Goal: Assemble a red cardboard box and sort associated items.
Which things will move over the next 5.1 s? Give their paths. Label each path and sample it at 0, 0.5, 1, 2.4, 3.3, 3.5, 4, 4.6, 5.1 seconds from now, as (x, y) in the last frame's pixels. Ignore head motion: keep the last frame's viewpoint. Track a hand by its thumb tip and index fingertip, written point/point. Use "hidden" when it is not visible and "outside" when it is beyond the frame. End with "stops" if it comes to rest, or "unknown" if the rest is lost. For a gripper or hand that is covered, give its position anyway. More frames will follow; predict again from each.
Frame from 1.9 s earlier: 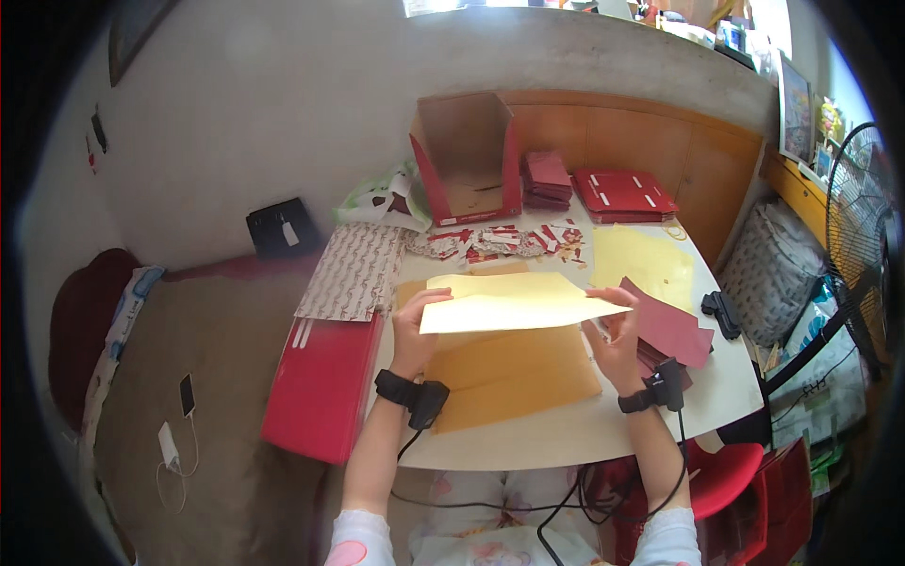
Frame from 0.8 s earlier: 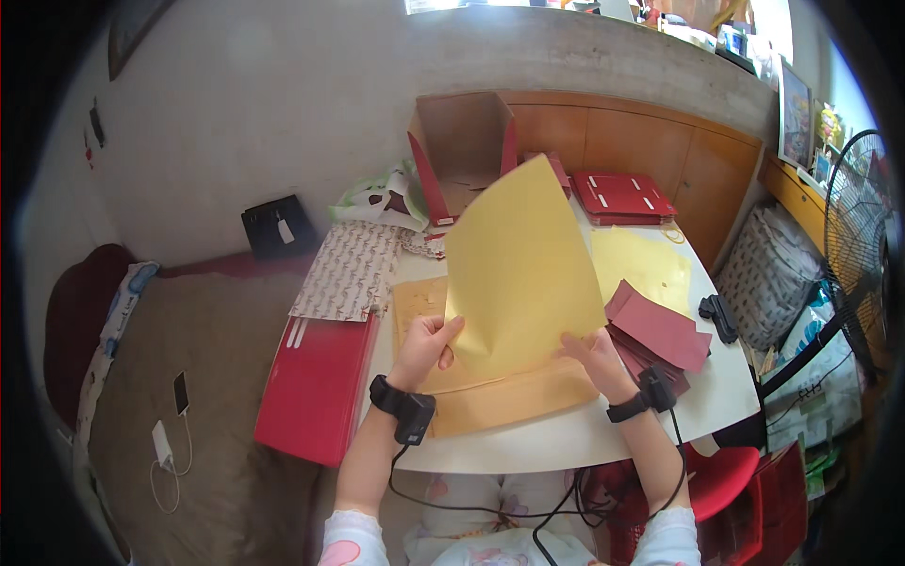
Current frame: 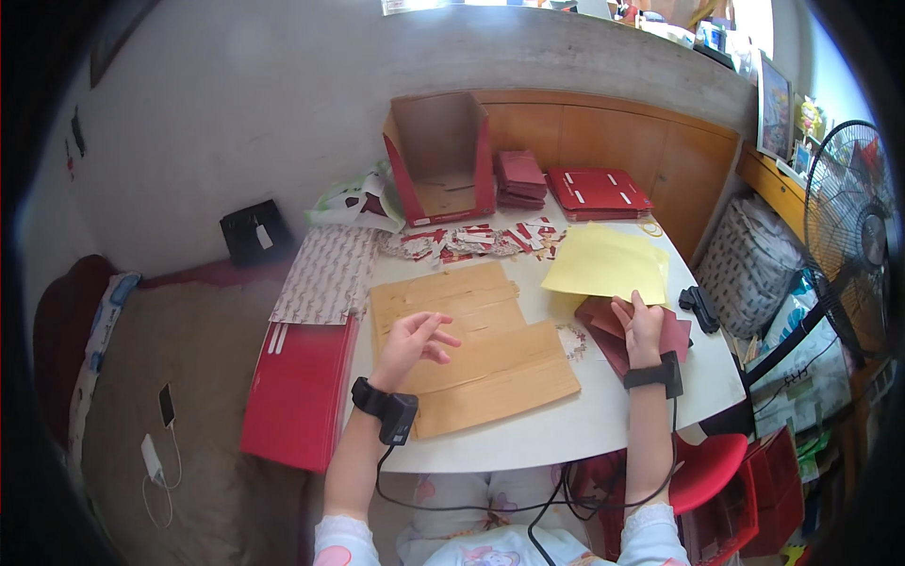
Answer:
bunch of red and white card sheets: (297, 391) (297, 391) (297, 391) (297, 391) (297, 391) (281, 399) (284, 399) (300, 400) (515, 413)
left hand: (437, 314)/(450, 321) (440, 314)/(451, 319) (431, 326)/(421, 322) (335, 359)/(332, 363) (341, 345)/(314, 356) (345, 348)/(315, 356) (343, 345)/(317, 357) (332, 369)/(329, 370) (361, 343)/(354, 330)
right hand: (635, 291)/(630, 288) (637, 289)/(647, 280) (580, 310)/(572, 306) (540, 344)/(536, 340) (538, 347)/(536, 342) (539, 348)/(537, 343) (538, 348)/(537, 343) (538, 349)/(535, 345) (527, 360)/(536, 297)

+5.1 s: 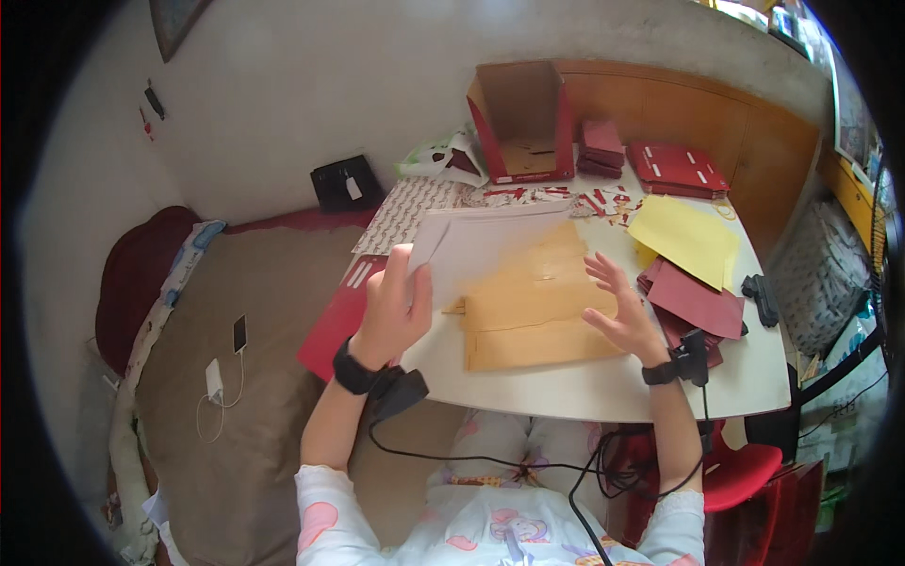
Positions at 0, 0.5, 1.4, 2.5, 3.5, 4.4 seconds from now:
bunch of red and white card sheets: (488, 248) (541, 220) (544, 296) (577, 372) (572, 380) (578, 361)
left hand: (426, 268)/(421, 255) (482, 217)/(482, 207) (517, 268)/(533, 260) (559, 365)/(563, 376) (590, 323)/(570, 344) (533, 344)/(506, 368)
right hand: (581, 313)/(597, 254) (605, 233)/(613, 217) (611, 278)/(600, 273) (629, 329)/(595, 331) (590, 309)/(589, 324) (600, 297)/(596, 311)

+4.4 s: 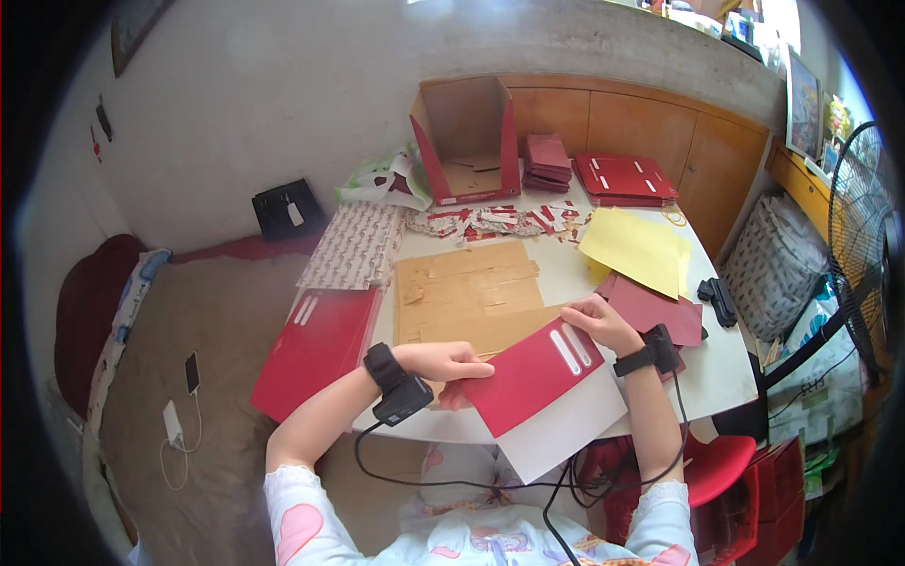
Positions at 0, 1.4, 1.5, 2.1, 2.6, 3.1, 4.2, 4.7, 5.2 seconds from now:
bunch of red and white card sheets: (544, 392) (543, 303) (542, 304) (524, 313) (533, 399) (533, 427) (535, 418) (536, 413) (555, 361)
left hand: (493, 372)/(467, 398) (497, 323)/(507, 315) (501, 325)/(511, 318) (477, 322)/(488, 311) (452, 375)/(485, 369) (532, 376)/(530, 401) (519, 387)/(494, 407) (501, 393)/(473, 425) (459, 330)/(497, 348)
right hand: (557, 317)/(553, 330) (599, 267)/(589, 275) (603, 263)/(590, 272) (574, 330)/(562, 316) (593, 347)/(567, 344) (571, 359)/(547, 368) (553, 337)/(553, 354) (561, 332)/(560, 350) (587, 292)/(577, 305)

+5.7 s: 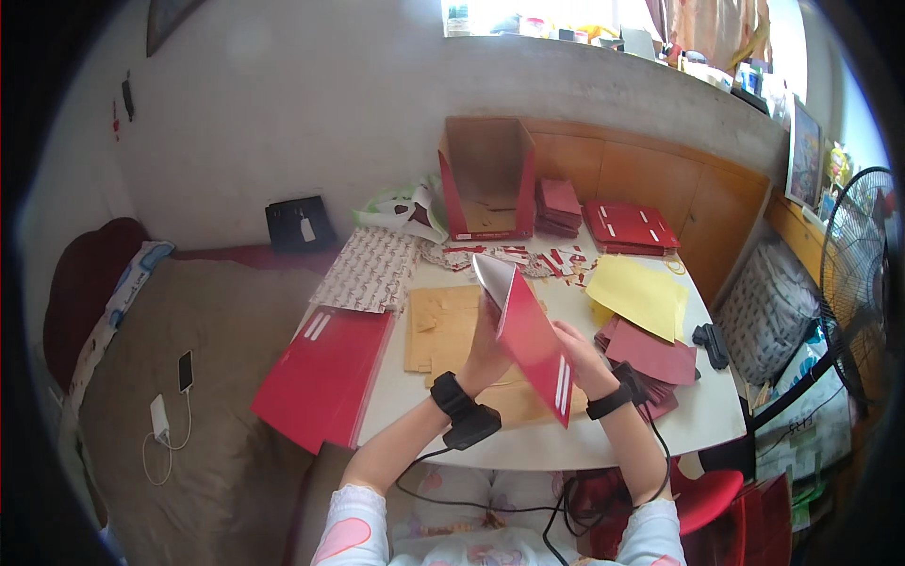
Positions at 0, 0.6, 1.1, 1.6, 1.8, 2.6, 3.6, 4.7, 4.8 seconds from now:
bunch of red and white card sheets: (526, 333) (533, 302) (522, 314) (512, 317) (507, 311) (528, 311) (545, 323) stops
red folded card: hidden hidden hidden (512, 317) (507, 311) (528, 309) (505, 332) (462, 305) (463, 308)
left hand: (532, 326)/(501, 279) (533, 320)/(487, 279) (461, 314)/(481, 307) (457, 285)/(489, 292) (453, 283)/(485, 289) (471, 302)/(449, 276) (421, 326)/(496, 311) (462, 306)/(471, 305) (460, 305)/(469, 304)
right hand: (550, 323)/(537, 328) (569, 339)/(567, 299) (573, 333)/(567, 301) (580, 314)/(588, 303) (561, 324)/(567, 331) (614, 304)/(603, 309) (527, 353)/(530, 315) (580, 329)/(593, 316) (585, 329)/(601, 314)

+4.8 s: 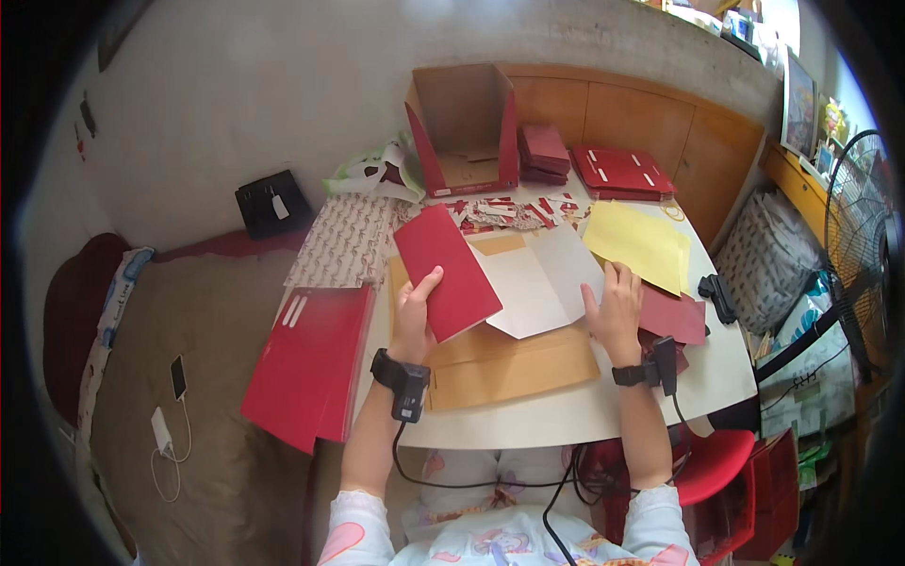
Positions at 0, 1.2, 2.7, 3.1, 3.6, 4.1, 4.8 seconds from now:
red folded card: (445, 273) (468, 281) (437, 278) (478, 279) (465, 291) (483, 290) (506, 305)
red folded card: (537, 282) (540, 284) (489, 289) (523, 296) (509, 293) (552, 280) (509, 299)
left hand: (442, 270)/(452, 268) (457, 276)/(467, 277) (421, 286)/(454, 271) (463, 287)/(482, 283) (454, 300)/(481, 281) (474, 302)/(490, 285) (503, 322)/(486, 292)
right hand: (584, 285)/(600, 268) (555, 298)/(556, 278) (518, 352)/(495, 306) (529, 338)/(507, 311) (531, 321)/(528, 283) (549, 307)/(550, 279) (552, 305)/(528, 292)

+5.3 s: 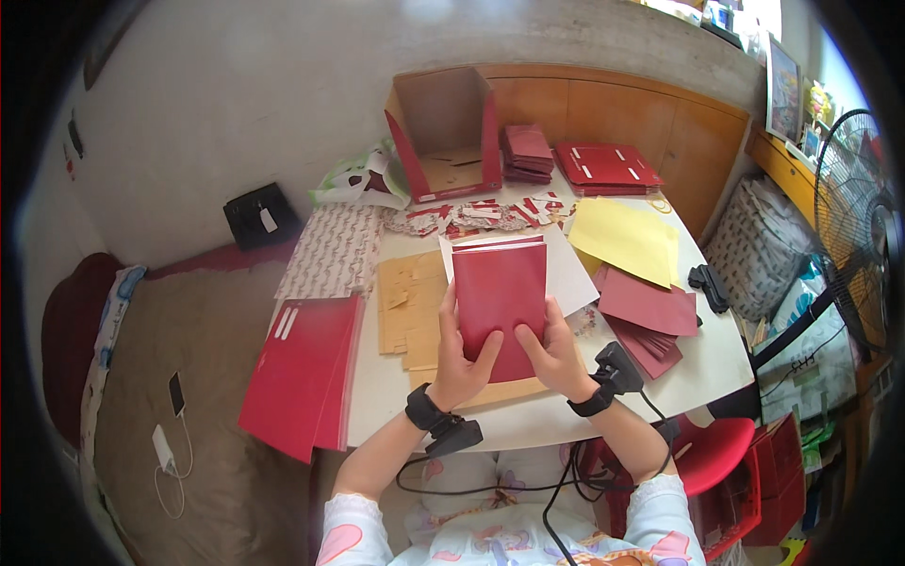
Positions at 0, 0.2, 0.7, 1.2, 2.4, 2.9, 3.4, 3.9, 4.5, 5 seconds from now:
red folded card: (501, 311) (502, 308) (483, 312) (470, 308) (466, 311) (480, 324) (491, 338) (521, 335) (540, 339) (548, 326)
red folded card: (501, 303) (503, 301) (515, 284) (498, 288) (505, 292) (532, 302) (529, 335) (531, 318) (542, 319) (551, 319)
dark red folded card: (648, 301) (648, 301) (648, 301) (662, 306) (631, 273) (603, 312) (574, 334) (566, 318) (547, 309) (553, 314)
left hand: (496, 333)/(454, 278) (500, 335)/(458, 282) (492, 324)/(491, 315) (473, 305)/(479, 303) (461, 309)/(472, 297) (473, 323)/(488, 305) (480, 335)/(499, 316) (519, 342)/(490, 293) (530, 361)/(507, 309) (517, 349)/(512, 318)
right hand: (517, 330)/(520, 292) (519, 323)/(538, 276) (539, 307)/(536, 277) (624, 305)/(624, 281) (640, 287)/(642, 280) (644, 285)/(647, 246) (596, 296)/(619, 245) (577, 289)/(582, 259) (544, 331)/(571, 279) (561, 318)/(567, 288)

